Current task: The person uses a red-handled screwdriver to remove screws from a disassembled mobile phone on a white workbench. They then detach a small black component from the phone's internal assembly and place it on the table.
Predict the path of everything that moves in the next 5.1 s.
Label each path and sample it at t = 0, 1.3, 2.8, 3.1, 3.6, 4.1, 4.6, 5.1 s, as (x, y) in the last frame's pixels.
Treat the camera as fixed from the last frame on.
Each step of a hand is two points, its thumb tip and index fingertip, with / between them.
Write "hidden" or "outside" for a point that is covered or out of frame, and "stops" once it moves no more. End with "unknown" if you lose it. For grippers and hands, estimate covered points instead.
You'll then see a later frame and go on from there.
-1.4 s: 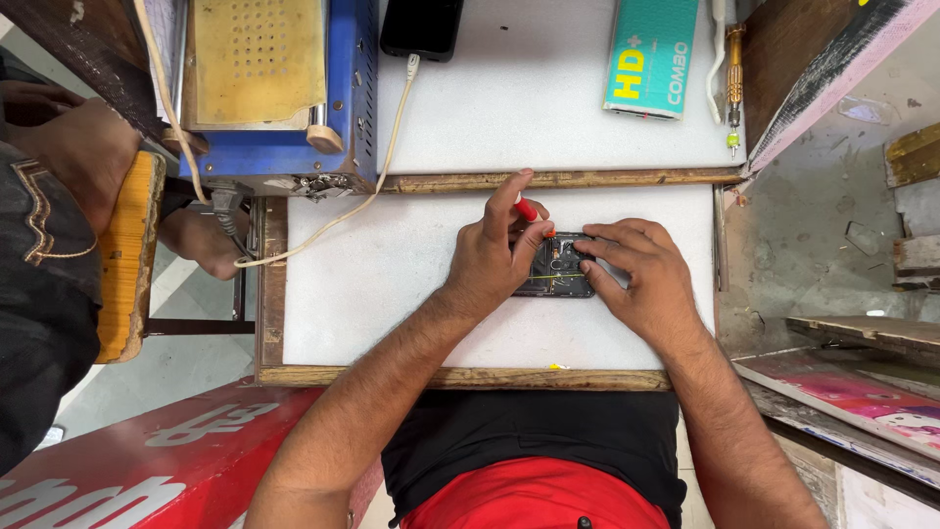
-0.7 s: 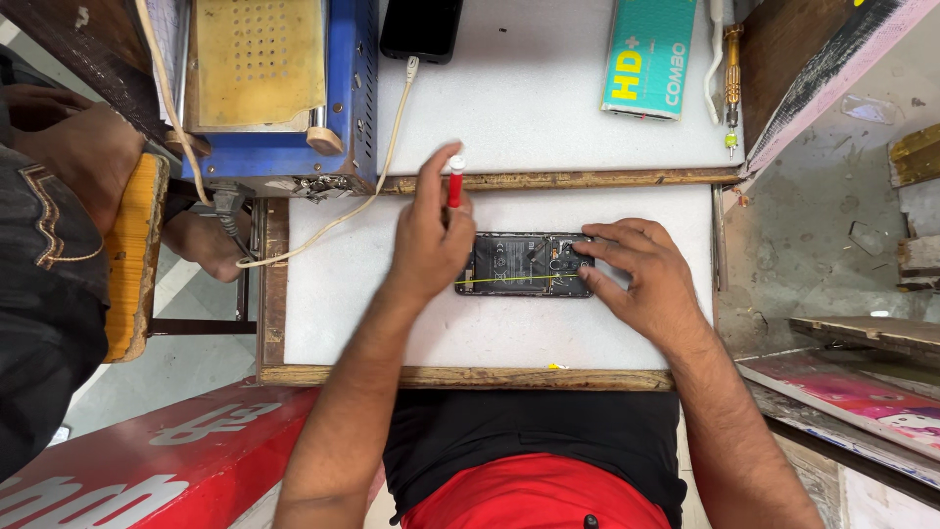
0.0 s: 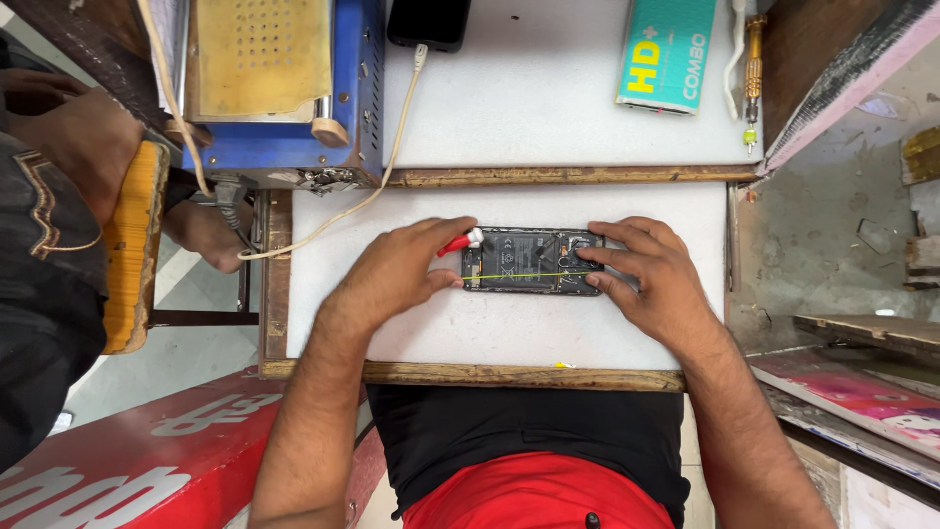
red-handled screwdriver: (455, 244) (555, 215) hidden hidden (574, 221) (568, 216) (563, 212) hidden
yellow rubber band: (529, 275) (582, 282) stops
left hand: (461, 284)/(471, 220) (569, 221)/(562, 182) (593, 216)/(596, 178) (594, 223)/(612, 186) (580, 225)/(589, 176) (583, 228)/(590, 184) (575, 229)/(563, 189) (584, 225)/(566, 191)
right hand: (589, 283)/(581, 252) (589, 271)/(584, 246) (598, 257)/(591, 238) stops

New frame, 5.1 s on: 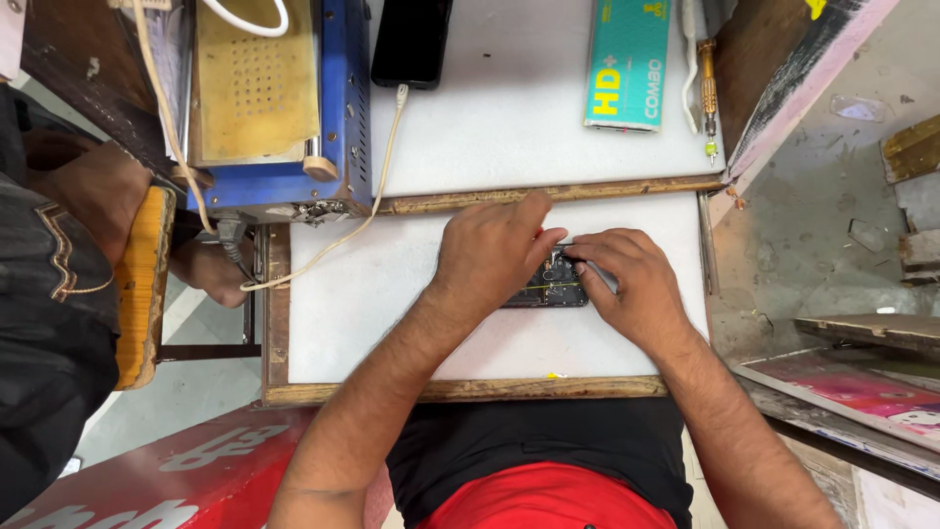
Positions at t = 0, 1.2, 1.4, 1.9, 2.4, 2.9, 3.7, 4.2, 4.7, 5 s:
red-handled screwdriver: hidden (504, 233) (512, 239) (512, 240) (532, 238) (555, 236) (492, 219) (484, 217) (508, 248) (510, 252)
yellow rubber band: (538, 287) (538, 287) (538, 287) (538, 287) (538, 287) (538, 287) (538, 287) (538, 287) (538, 287) (521, 309)
left hand: (561, 238)/(541, 208) (518, 236)/(501, 203) (524, 241)/(512, 205) (525, 241)/(513, 207) (558, 235)/(580, 210) (563, 238)/(563, 197) (511, 222)/(490, 194) (495, 219)/(477, 175) (510, 275)/(506, 230) (514, 295)/(506, 252)
right hand: (582, 270)/(573, 251) (564, 249)/(560, 236) (567, 247)/(562, 234) (564, 248)/(560, 236) (569, 250)/(564, 229) (569, 257)/(565, 235) (553, 252)/(557, 239) (609, 258)/(609, 246) (575, 306)/(575, 284) (548, 310)/(554, 295)

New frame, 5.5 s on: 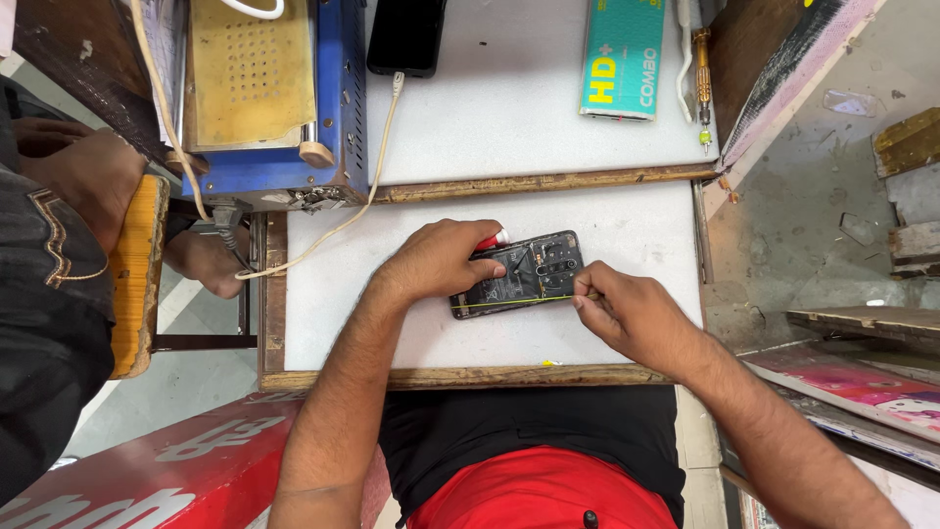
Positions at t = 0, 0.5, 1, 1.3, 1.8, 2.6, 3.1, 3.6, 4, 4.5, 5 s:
red-handled screwdriver: (486, 242) (469, 233) (497, 241) (501, 233) (498, 221) (525, 234) (533, 241) (541, 247) (547, 253) (549, 247) (542, 232)
disassembled black phone: (515, 273) (514, 254) (512, 269) (515, 266) (508, 267) stops
yellow rubber band: (521, 301) (545, 360) (662, 175) (675, 184) stops
left hand: (504, 274)/(498, 240) (502, 254)/(494, 242) (505, 264)/(506, 245) (507, 264)/(507, 233) (499, 260)/(495, 220) (543, 243)/(537, 204) (552, 264)/(564, 231) (563, 250)/(542, 229) (550, 247)/(574, 216) (549, 246)/(564, 222) (549, 247)/(541, 215)
right hand: (578, 306)/(583, 296) (553, 358)/(554, 346) (668, 149)/(662, 122) (584, 232)/(573, 214) (548, 303)/(552, 223) (581, 260)/(576, 207) (583, 258)/(570, 210) (581, 259)/(569, 214) (574, 261)/(569, 228) (574, 261)/(564, 229) (574, 263)/(562, 232)

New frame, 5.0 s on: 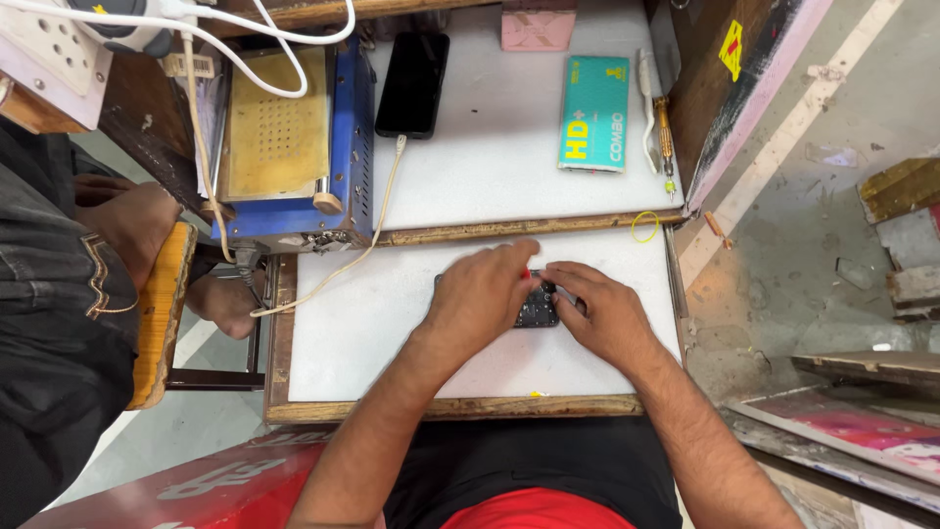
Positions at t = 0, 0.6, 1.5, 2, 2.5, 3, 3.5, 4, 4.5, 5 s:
red-handled screwdriver: (527, 273) (516, 274) (503, 314) (520, 272) (519, 267) hidden hidden hidden (553, 261) (552, 270)
left hand: (534, 286)/(526, 258) (535, 279)/(522, 247) (522, 316)/(515, 286) (540, 276)/(523, 243) (537, 271)/(522, 236) (577, 272)/(569, 238) (559, 268)/(552, 245) (569, 275)/(552, 253) (565, 266)/(580, 236) (567, 273)/(574, 234)
right hand: (561, 302)/(550, 274) (556, 305)/(545, 275) (573, 292)/(557, 279) (562, 295)/(564, 282) (598, 270)/(588, 254) (592, 281)/(581, 267) (567, 296)/(568, 281) (569, 295)/(571, 277) (567, 292)/(562, 270) (566, 296)/(561, 270)

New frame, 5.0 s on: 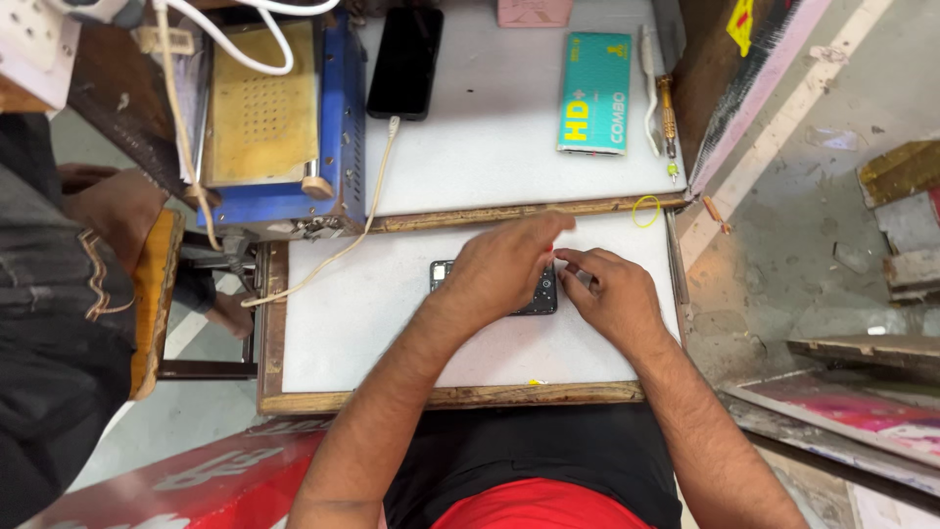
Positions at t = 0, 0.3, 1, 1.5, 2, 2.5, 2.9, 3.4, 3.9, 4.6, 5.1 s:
red-handled screwdriver: (549, 248) (547, 250) (518, 247) (530, 247) (535, 249) (528, 242) (522, 237) (512, 248) (520, 252) hidden hidden
left hand: (565, 251)/(572, 210) (554, 256)/(566, 227) (533, 256)/(521, 222) (547, 254)/(534, 220) (550, 254)/(541, 220) (564, 250)/(561, 211) (545, 235)/(525, 210) (531, 252)/(517, 225) (538, 254)/(524, 225) (556, 261)/(567, 236) (553, 264)/(573, 225)

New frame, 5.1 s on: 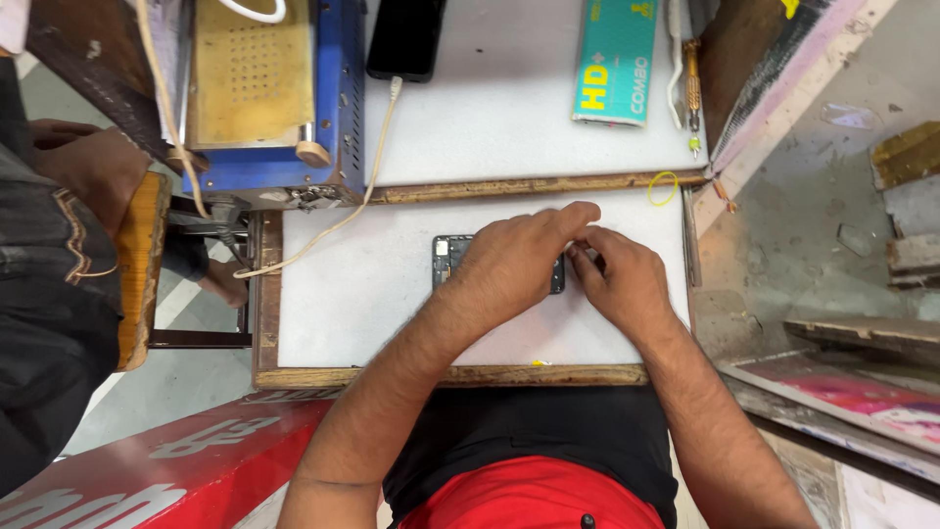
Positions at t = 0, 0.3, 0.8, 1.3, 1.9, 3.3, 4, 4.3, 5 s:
red-handled screwdriver: hidden hidden (566, 253) (546, 242) (523, 229) (495, 215) (497, 268) (496, 266) (518, 260)
left hand: (564, 248)/(588, 208) (573, 247)/(592, 207) (567, 262)/(551, 245) (578, 248)/(553, 229) (543, 236)/(525, 203) (502, 220)/(488, 175) (513, 276)/(497, 237) (512, 275)/(496, 237) (533, 269)/(519, 238)
right hand: (575, 253)/(577, 236) (576, 255)/(575, 236) (576, 259)/(571, 242) (575, 264)/(573, 246) (562, 267)/(566, 250) (587, 245)/(587, 231) (563, 267)/(557, 256) stops

